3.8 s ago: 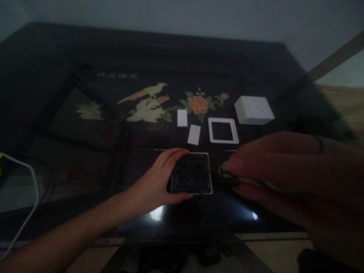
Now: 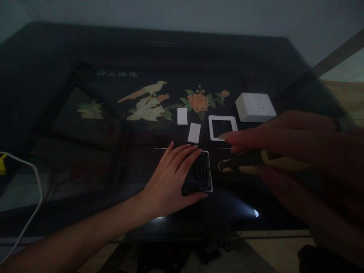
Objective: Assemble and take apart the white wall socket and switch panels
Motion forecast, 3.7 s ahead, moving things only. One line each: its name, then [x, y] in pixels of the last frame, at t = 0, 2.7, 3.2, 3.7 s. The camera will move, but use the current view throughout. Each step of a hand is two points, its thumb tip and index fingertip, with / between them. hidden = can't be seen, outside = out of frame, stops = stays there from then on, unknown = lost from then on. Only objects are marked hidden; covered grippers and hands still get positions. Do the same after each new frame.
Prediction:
yellow and black screwdriver: [250, 161] hidden hidden [239, 147]
left hand: [204, 193]/[201, 152] [207, 186]/[208, 155] stops

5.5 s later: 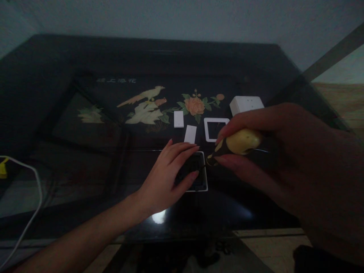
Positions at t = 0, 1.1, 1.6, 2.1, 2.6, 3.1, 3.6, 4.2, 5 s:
yellow and black screwdriver: [229, 149] [229, 154] [231, 151] [251, 127] [219, 150] [210, 152] [213, 159] [215, 156] [206, 146]
small metal screw: hidden [216, 128] [216, 128] [216, 128] [216, 128] [216, 128] [212, 128] [204, 130] [174, 167]
left hand: [195, 172]/[199, 151] [186, 157]/[192, 152] [185, 157]/[192, 152] [180, 152]/[189, 152] [181, 154]/[190, 153] [181, 149]/[191, 148] [221, 123]/[220, 118] [200, 129]/[204, 129] [173, 166]/[175, 166]
right hand: [218, 145]/[218, 135] [218, 154]/[208, 138] [203, 156]/[213, 145] [253, 126]/[266, 117] [223, 159]/[218, 159] [212, 167]/[206, 163] [219, 159]/[214, 157] [222, 164]/[213, 160] [200, 191]/[194, 160]

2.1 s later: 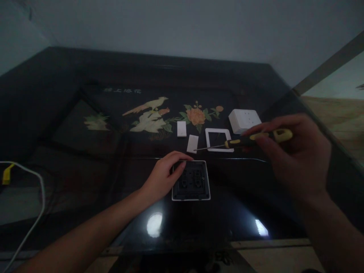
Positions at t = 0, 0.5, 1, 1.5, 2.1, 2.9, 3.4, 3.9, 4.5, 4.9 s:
yellow and black screwdriver: [250, 140] [220, 159] [211, 161] [215, 168] [217, 166] [209, 156] stops
small metal screw: [217, 138] [217, 138] [217, 138] [213, 139] [206, 140] [179, 175] [182, 177] [182, 179] [181, 177] [180, 176]
left hand: [184, 161]/[192, 161] [185, 162]/[193, 162] [186, 158]/[195, 157] [221, 134]/[220, 129] [203, 139]/[207, 140] [177, 175]/[179, 174] [179, 179]/[183, 180] [179, 178]/[181, 178] [178, 178]/[180, 178] [175, 175]/[179, 173]
right hand: [252, 140]/[263, 133] [225, 169]/[220, 168] [213, 175]/[208, 172] [220, 168]/[215, 167] [224, 174]/[216, 170] [202, 200]/[197, 169] [202, 199]/[197, 170] [202, 199]/[197, 171] [202, 200]/[197, 171] [201, 206]/[197, 171]

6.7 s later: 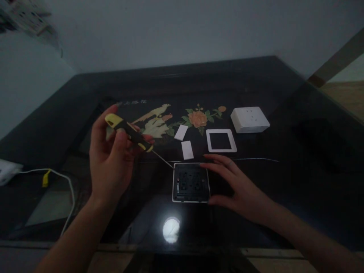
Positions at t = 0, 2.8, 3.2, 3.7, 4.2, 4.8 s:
yellow and black screwdriver: [134, 136] hidden [170, 152] [165, 161] [167, 160] [163, 166]
right hand: [207, 197]/[201, 167] [201, 201]/[193, 174] stops

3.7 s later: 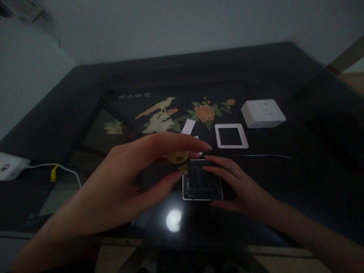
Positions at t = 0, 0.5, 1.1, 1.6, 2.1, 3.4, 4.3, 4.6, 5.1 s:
yellow and black screwdriver: [180, 160] [181, 158] [179, 166] [174, 160] [171, 163] [162, 153] [164, 156] [164, 158] [164, 159]
left hand: [183, 174]/[205, 150] [182, 165]/[197, 147] [190, 182]/[193, 154] [181, 171]/[190, 146] [189, 170]/[199, 153] [188, 162]/[175, 145] unknown
right hand: [212, 198]/[203, 170] [212, 198]/[203, 170] [211, 200]/[203, 170] [196, 201]/[188, 168] [194, 197]/[190, 170] [199, 205]/[191, 161] [199, 202]/[191, 161] stops

